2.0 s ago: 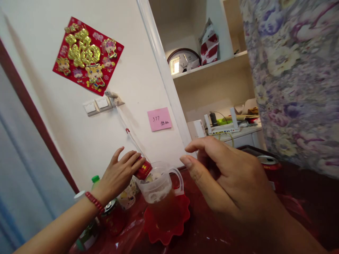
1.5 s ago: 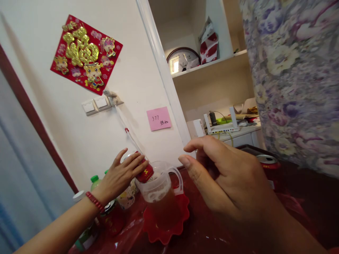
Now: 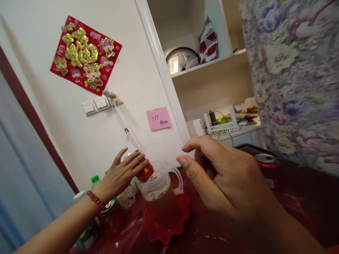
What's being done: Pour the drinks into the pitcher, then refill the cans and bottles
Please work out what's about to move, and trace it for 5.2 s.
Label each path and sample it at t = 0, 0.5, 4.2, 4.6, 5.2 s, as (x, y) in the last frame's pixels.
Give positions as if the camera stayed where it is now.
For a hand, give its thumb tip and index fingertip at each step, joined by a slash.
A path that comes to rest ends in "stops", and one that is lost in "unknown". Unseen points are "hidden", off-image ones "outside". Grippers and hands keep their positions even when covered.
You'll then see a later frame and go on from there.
red drink can: (142, 168) (142, 168) hidden hidden (92, 237)
red drink can: (268, 170) (268, 170) (263, 163) (243, 144) (200, 153)
left hand: (131, 166)/(148, 161) (131, 166)/(147, 161) (287, 177)/(265, 161) (261, 147)/(244, 138) unknown

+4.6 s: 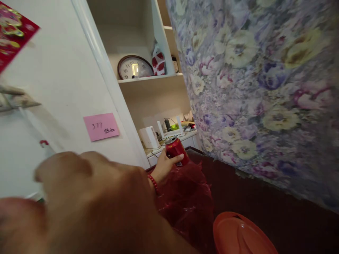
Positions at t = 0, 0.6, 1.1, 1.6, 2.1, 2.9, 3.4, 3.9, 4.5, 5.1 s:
red drink can: (176, 152) (112, 177) (32, 208) (36, 209) (37, 209) (39, 208) (39, 208) (42, 205) (44, 201) (46, 197)

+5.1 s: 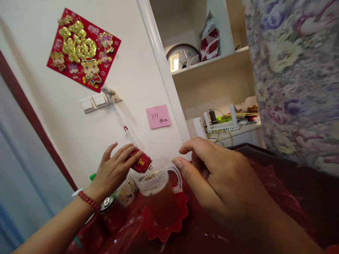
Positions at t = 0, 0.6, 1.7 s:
red drink can: (139, 161) (138, 162) (106, 238)
left hand: (126, 160)/(142, 154) (135, 169)/(135, 153) (113, 240)/(107, 231)
right hand: (181, 157)/(181, 159) (181, 159)/(181, 161) (177, 170)/(178, 163)

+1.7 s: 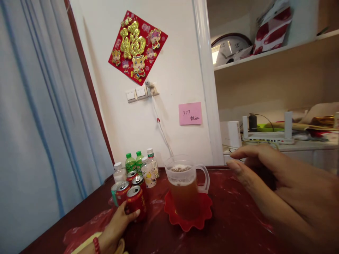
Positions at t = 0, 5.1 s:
red drink can: (137, 203) (131, 194)
left hand: (142, 207)/(137, 198) (218, 202)/(225, 206)
right hand: (235, 166)/(231, 161) outside

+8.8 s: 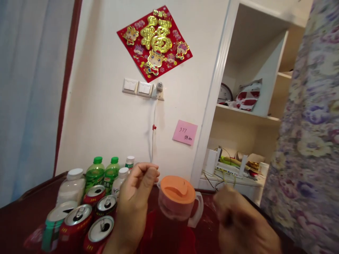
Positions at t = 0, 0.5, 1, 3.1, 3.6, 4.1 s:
orange pitcher lid: (177, 190) (177, 190) (177, 190) (177, 190) (203, 171) (234, 192)
clear plastic pitcher: (174, 217) (174, 217) (174, 217) (177, 223) (200, 206) (232, 226)
left hand: (154, 167)/(154, 170) (153, 172)/(157, 199) (155, 174)/(159, 207) (124, 154)/(141, 154) (126, 155)/(143, 157) (126, 153)/(143, 157)
right hand: (213, 197)/(213, 220) (251, 212)/(234, 228) (249, 201)/(233, 217) (198, 186)/(194, 199) (230, 174)/(225, 190) (258, 200)/(255, 209)

